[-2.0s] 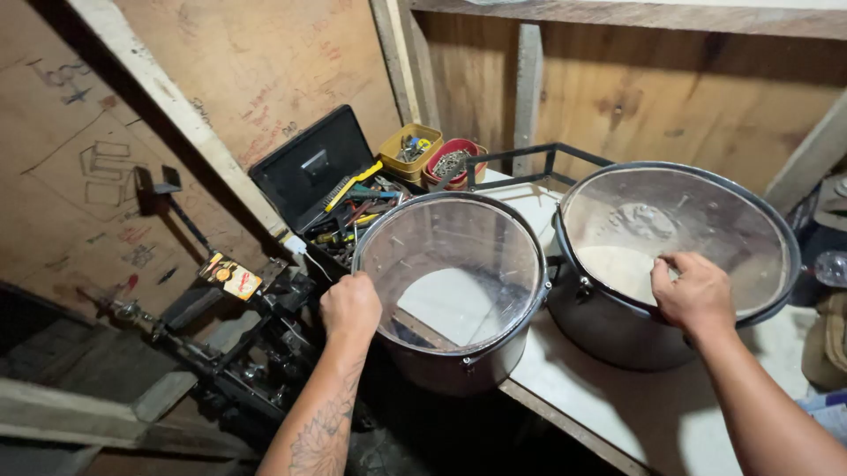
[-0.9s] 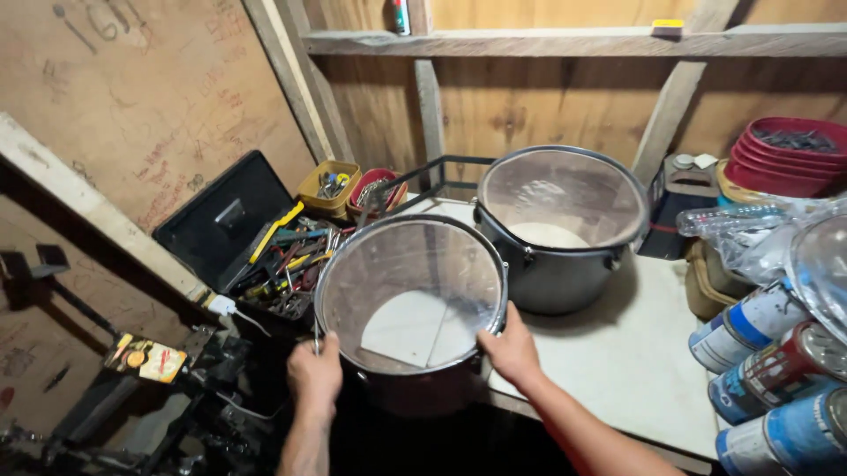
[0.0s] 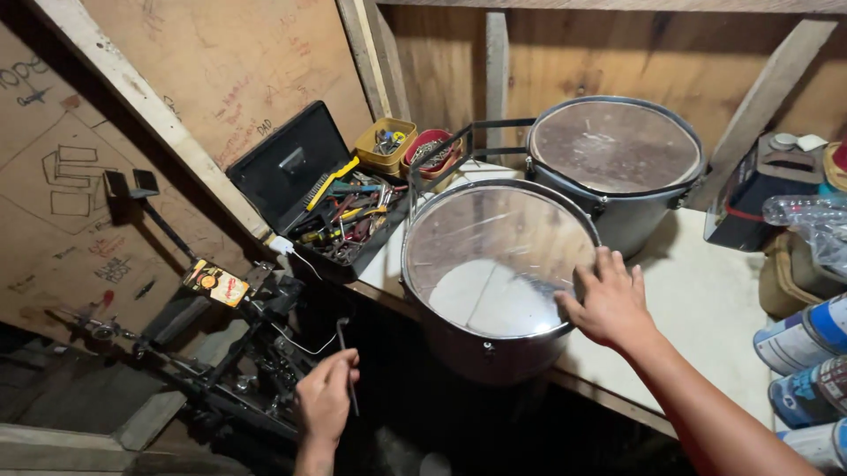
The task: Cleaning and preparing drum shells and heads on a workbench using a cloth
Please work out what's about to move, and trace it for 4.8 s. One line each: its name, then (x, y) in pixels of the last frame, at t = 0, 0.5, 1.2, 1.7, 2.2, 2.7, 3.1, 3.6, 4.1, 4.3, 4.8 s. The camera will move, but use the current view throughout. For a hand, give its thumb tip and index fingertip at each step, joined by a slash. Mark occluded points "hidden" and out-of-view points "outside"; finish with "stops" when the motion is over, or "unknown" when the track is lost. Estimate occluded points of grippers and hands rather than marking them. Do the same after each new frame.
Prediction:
smaller dark drum with clear head: (614, 167) (595, 162) stops
metal hex key: (347, 362) (367, 295) (379, 284) (381, 285) (365, 273) (403, 226) (433, 226) (453, 317) (365, 307) (352, 286) (403, 220)
left hand: (341, 363)/(356, 353) (358, 307)/(367, 288) (363, 301)/(376, 281) (359, 302)/(376, 283) (354, 273)/(340, 267) (418, 245)/(424, 233) (454, 265)/(440, 224) (473, 329)/(443, 319) (335, 334)/(325, 309) (322, 289)/(311, 293) (419, 224)/(406, 211)
right hand: (556, 293)/(577, 272) (457, 316)/(468, 278) (456, 318)/(465, 277) (457, 318)/(466, 279) (459, 318)/(467, 281) (463, 316)/(467, 283) (473, 301)/(477, 285) (510, 306)/(504, 278) (496, 307)/(498, 287) stops

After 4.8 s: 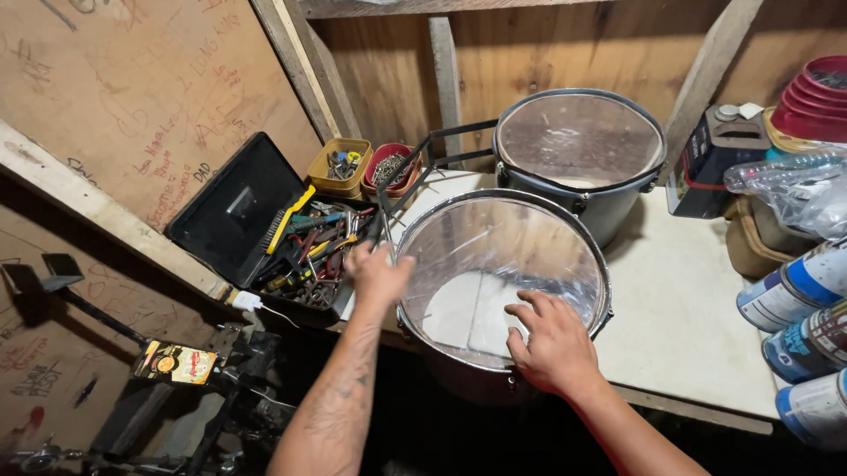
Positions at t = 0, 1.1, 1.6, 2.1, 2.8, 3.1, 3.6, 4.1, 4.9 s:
large drum with clear head and chrome rim: (502, 287) (501, 287) (500, 287) (538, 316) (568, 346) stops
metal hex key: (390, 255) (439, 380) (412, 328) (382, 310) (424, 300) (429, 309) (430, 306) (413, 284) (502, 361)
black metal drum carrier frame: (405, 163) (405, 163) (405, 163) (412, 188) (413, 212) stops
left hand: (410, 257)/(390, 243) (440, 352)/(433, 358) (413, 332)/(409, 295) (387, 319)/(382, 305) (420, 308)/(423, 298) (425, 320)/(429, 304) (424, 323)/(427, 305) (404, 284)/(387, 271) (546, 366)/(503, 357)
right hand: (512, 331)/(510, 311) (521, 332)/(513, 309) (460, 394)/(471, 359) (522, 425)/(538, 407) (585, 396)/(593, 382) stops

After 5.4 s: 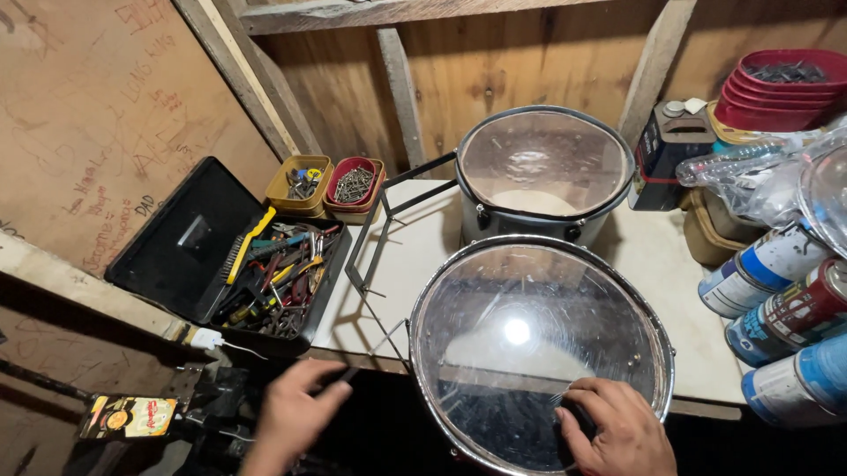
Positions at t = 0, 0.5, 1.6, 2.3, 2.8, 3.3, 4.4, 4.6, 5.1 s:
metal hex key: (368, 354) (390, 286) (430, 404) (377, 303) (426, 249) (467, 237) (468, 243) (458, 242) (456, 220)
left hand: (344, 385)/(342, 365) (394, 261)/(377, 248) (445, 402)/(436, 400) (414, 335)/(400, 317) (433, 253)/(438, 246) (469, 235)/(473, 239) (452, 246)/(472, 243) (453, 247)/(460, 240) (448, 217)/(451, 212)
right hand: (560, 410)/(564, 396) (561, 410)/(565, 396) (560, 412)/(565, 396) (552, 434)/(557, 395) (543, 436)/(547, 383) (520, 398)/(537, 340) (524, 401)/(540, 343) (526, 404)/(540, 346) (552, 391)/(557, 371)

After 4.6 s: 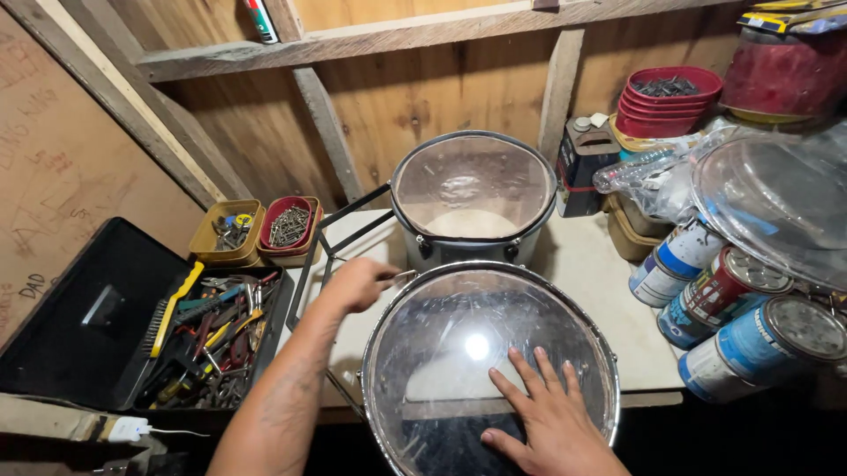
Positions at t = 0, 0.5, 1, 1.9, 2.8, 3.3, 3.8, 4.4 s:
metal hex key: (397, 276) (393, 253) (404, 239) hidden (376, 286) (395, 229) (413, 231) (474, 251)
left hand: (392, 282)/(399, 274) (384, 251)/(387, 245) (419, 243)/(414, 243) (502, 284)/(466, 269) (353, 297)/(341, 305) (403, 238)/(404, 239) (418, 239)/(420, 241) (466, 258)/(466, 259)
right hand: (485, 435)/(490, 371) (505, 421)/(507, 398) (504, 422)/(504, 402) (511, 415)/(509, 405) (507, 418)/(510, 400) (512, 408)/(512, 400) stops

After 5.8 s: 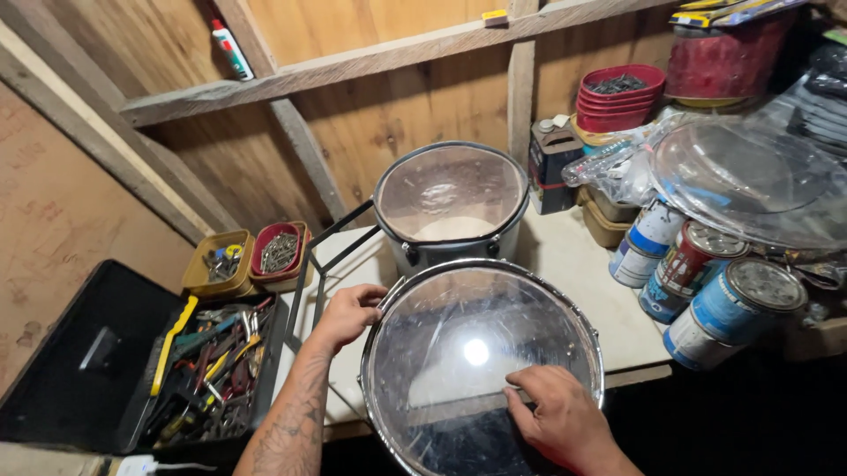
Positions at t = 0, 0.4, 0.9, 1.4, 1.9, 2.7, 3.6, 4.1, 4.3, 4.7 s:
large drum with clear head and chrome rim: (480, 370) (485, 368) (488, 366) (493, 364) (493, 367) (493, 358) (486, 338) (483, 342) (484, 342) (488, 349)
metal hex key: (389, 295) (406, 270) (497, 267) hidden hidden (483, 278) (485, 230) (449, 234) (477, 223) (499, 245)
left hand: (378, 316)/(389, 295) (405, 278)/(397, 283) (499, 269)/(491, 275) (495, 272)/(493, 277) (495, 274)/(495, 277) (461, 315)/(470, 288) (490, 223)/(475, 217) (507, 245)/(476, 249) (499, 248)/(490, 251) (515, 263)/(510, 256)

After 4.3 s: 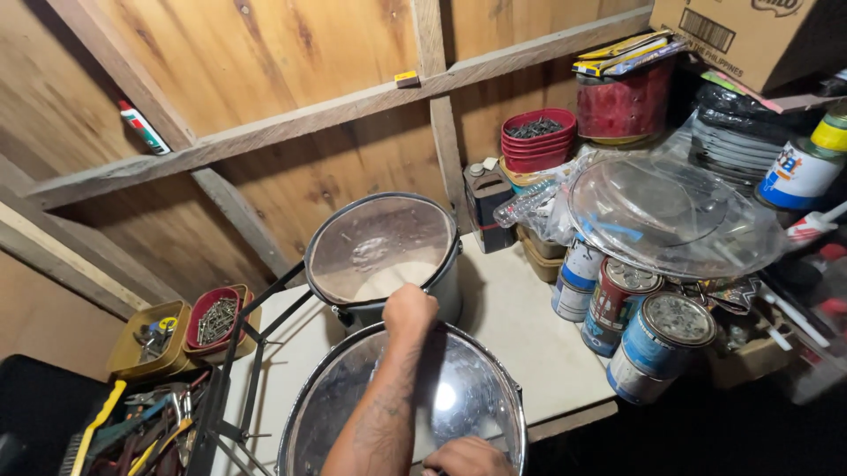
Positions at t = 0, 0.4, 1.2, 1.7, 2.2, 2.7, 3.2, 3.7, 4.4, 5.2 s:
large drum with clear head and chrome rim: (402, 413) (401, 423) (397, 435) (395, 437) (400, 432) (400, 427) (396, 429) (395, 441) (399, 436) (401, 420)
metal hex key: (401, 279) (424, 299) (473, 342) (414, 333) (401, 303) (401, 275) (443, 272) (492, 359) (397, 321) hidden
left hand: (424, 302)/(418, 305) (446, 314)/(442, 307) (466, 327)/(456, 325) (409, 344)/(402, 338) (392, 300)/(374, 302) (419, 297)/(413, 294) (449, 289)/(450, 289) (478, 341)/(464, 328) (368, 327)/(371, 324) (434, 283)/(404, 283)

